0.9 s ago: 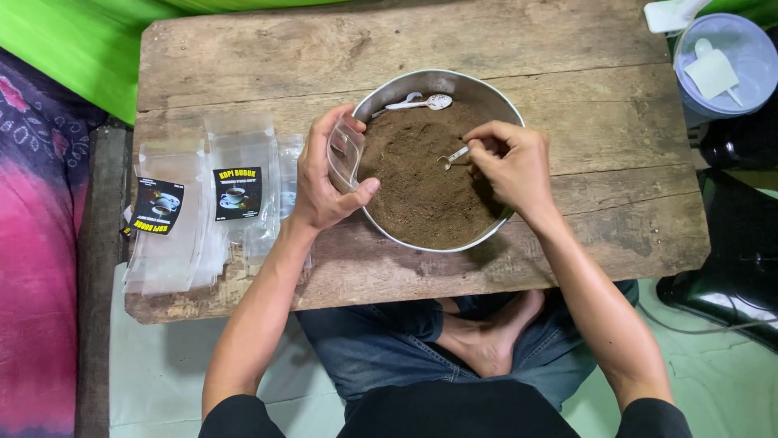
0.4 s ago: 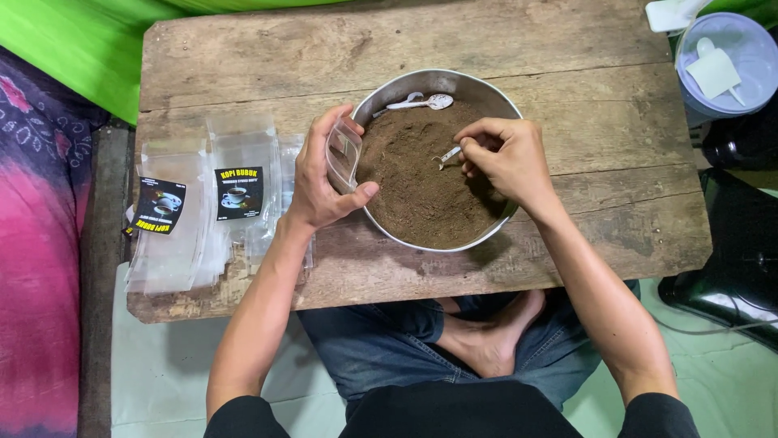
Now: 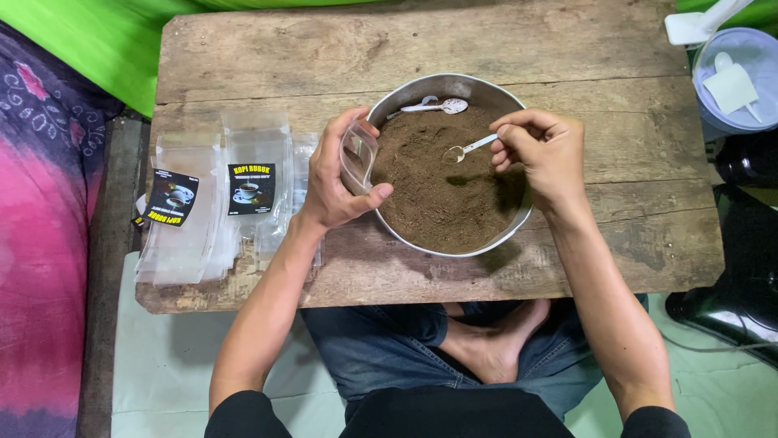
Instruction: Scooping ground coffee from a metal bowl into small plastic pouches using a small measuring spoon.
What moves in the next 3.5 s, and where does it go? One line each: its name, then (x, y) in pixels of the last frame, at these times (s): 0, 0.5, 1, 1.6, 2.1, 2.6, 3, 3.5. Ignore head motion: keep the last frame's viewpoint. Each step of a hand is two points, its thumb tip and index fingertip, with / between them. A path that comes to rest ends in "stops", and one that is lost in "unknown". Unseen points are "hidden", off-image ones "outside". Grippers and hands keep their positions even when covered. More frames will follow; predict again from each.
small measuring spoon: (470, 147) (374, 133) (467, 153) (478, 156) (377, 136) (474, 175) (483, 181) (483, 181)
small clear plastic pouch: (357, 157) (362, 156) (359, 157) (362, 155) (363, 153) (327, 136) (330, 271) (473, 314)
left hand: (397, 188)/(365, 105) (405, 187)/(369, 102) (399, 185)/(365, 104) (403, 182)/(368, 104) (403, 180)/(352, 95) (368, 154)/(316, 75) (381, 274)/(291, 207) (451, 324)/(449, 287)
right hand: (503, 128)/(498, 125) (393, 133)/(381, 129) (490, 140)/(476, 138) (507, 140)/(500, 137) (400, 136)/(389, 131) (482, 171)/(473, 162) (430, 301)/(426, 260) (476, 323)/(461, 284)

